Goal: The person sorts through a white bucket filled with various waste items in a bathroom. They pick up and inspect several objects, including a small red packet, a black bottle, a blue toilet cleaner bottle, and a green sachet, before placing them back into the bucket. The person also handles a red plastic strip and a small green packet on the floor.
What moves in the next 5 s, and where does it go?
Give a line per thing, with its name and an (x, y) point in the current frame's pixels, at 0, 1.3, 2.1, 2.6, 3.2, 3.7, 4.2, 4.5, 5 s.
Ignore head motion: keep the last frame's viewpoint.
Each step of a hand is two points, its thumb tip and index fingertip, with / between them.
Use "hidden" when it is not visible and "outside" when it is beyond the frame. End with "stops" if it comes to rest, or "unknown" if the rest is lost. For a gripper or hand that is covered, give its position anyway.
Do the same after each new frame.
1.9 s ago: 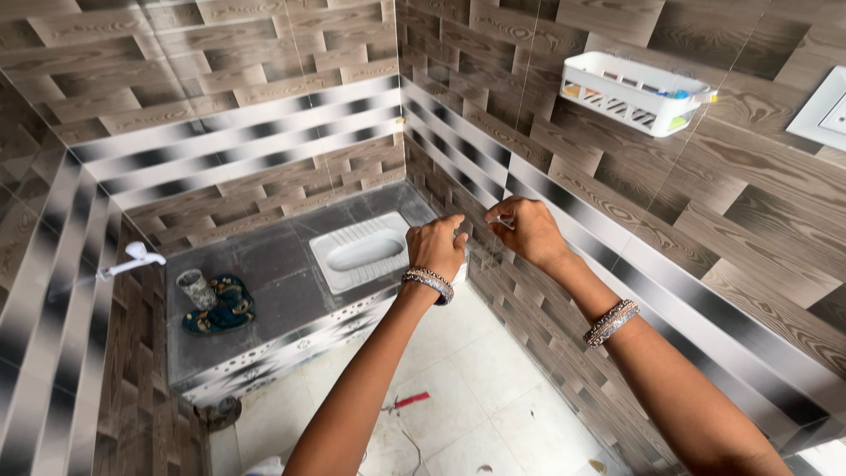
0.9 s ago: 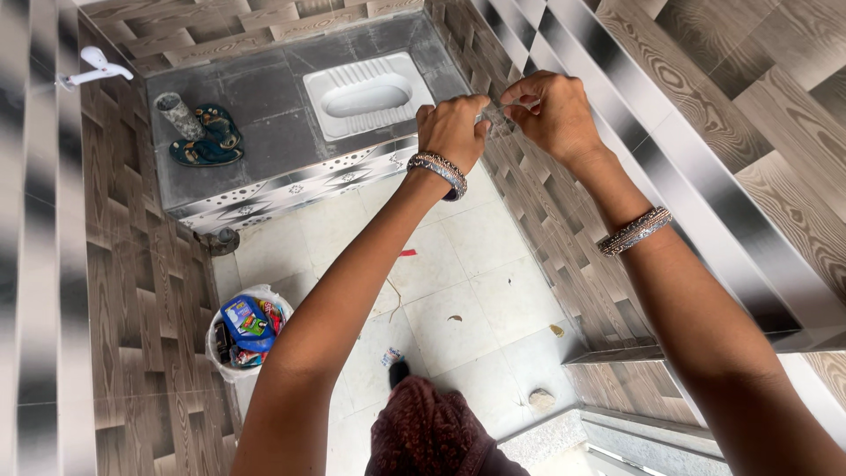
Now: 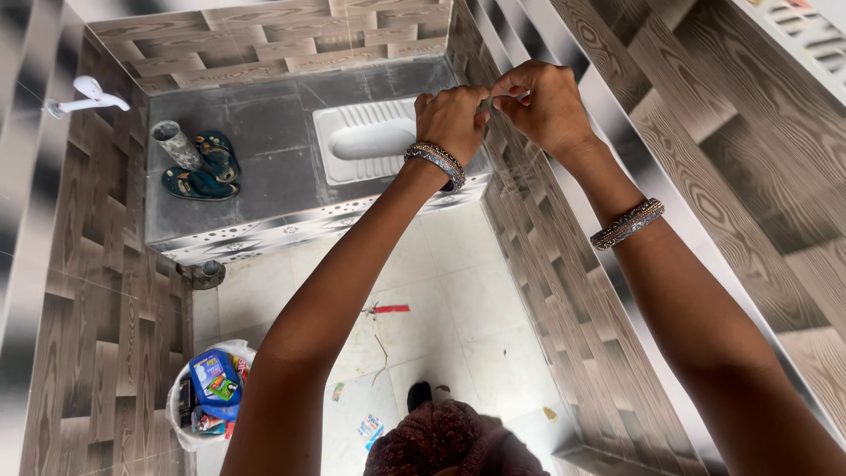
red plastic strip: (391, 308) (391, 308) (391, 308) (391, 308) (391, 308) (425, 311) (413, 304) (398, 293) (356, 264)
left hand: (482, 118)/(487, 96) (353, 98)/(342, 83) (342, 211)/(332, 205) (374, 274)/(366, 271) (419, 308)/(412, 307) (426, 315)/(419, 315) (422, 309)/(410, 309) (402, 295)/(392, 294) (357, 267)/(352, 265)
right hand: (498, 101)/(494, 90) (352, 74)/(346, 72) (340, 191)/(337, 191) (368, 251)/(366, 252) (417, 303)/(409, 304) (429, 307)/(417, 308) (411, 303)/(409, 303) (391, 289)/(388, 289) (350, 257)/(347, 258)

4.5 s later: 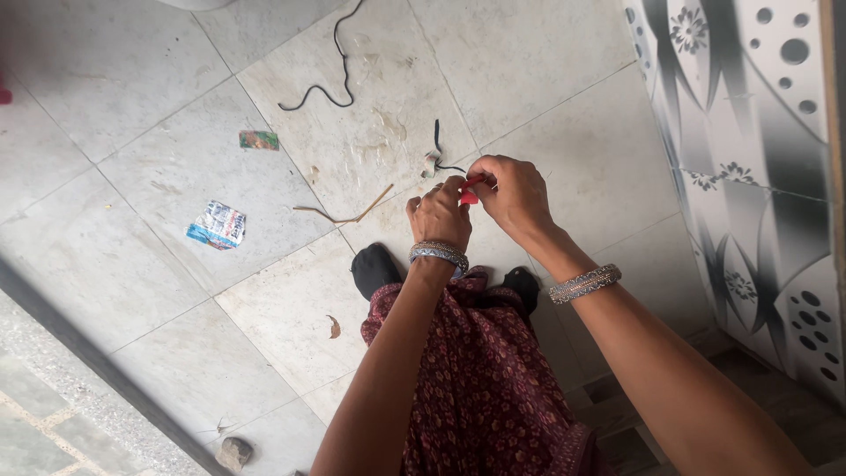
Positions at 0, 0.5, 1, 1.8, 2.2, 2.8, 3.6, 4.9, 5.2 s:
left hand: (463, 207)/(463, 184) (533, 83)/(539, 62) unknown
right hand: (474, 185)/(473, 176) (584, 38)/(577, 29) unknown

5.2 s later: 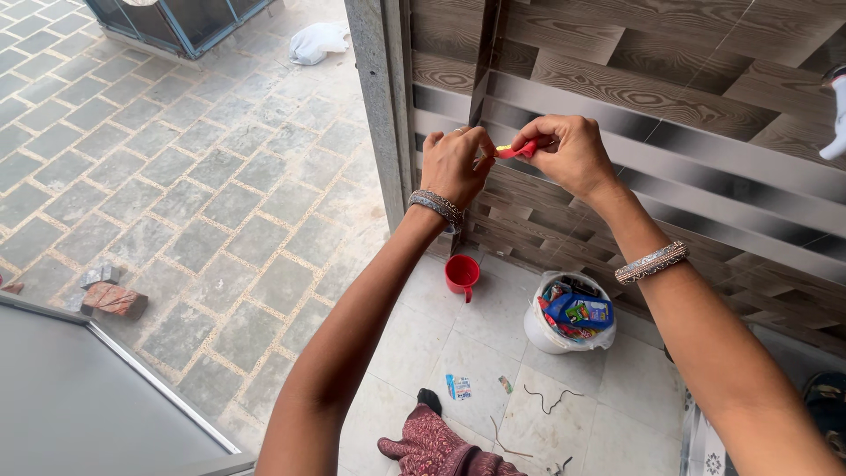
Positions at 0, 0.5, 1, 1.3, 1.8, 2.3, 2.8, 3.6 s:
red plastic strip: (517, 151) (498, 101) (508, 81) (529, 83) (617, 143) (685, 202) (685, 231) (632, 270)
left hand: (490, 158)/(488, 153) (471, 110)/(471, 103) (483, 87)/(482, 82) (504, 81)/(505, 76) (587, 136)/(593, 130) (655, 189)/(662, 182) (663, 220)/(668, 215) (635, 268)/(645, 265)
right hand: (517, 149)/(515, 145) (494, 101)/(492, 94) (509, 81)/(504, 74) (525, 86)/(526, 77) (610, 145)/(614, 137) (676, 203)/(683, 196) (674, 228)/(687, 224) (630, 271)/(635, 270)

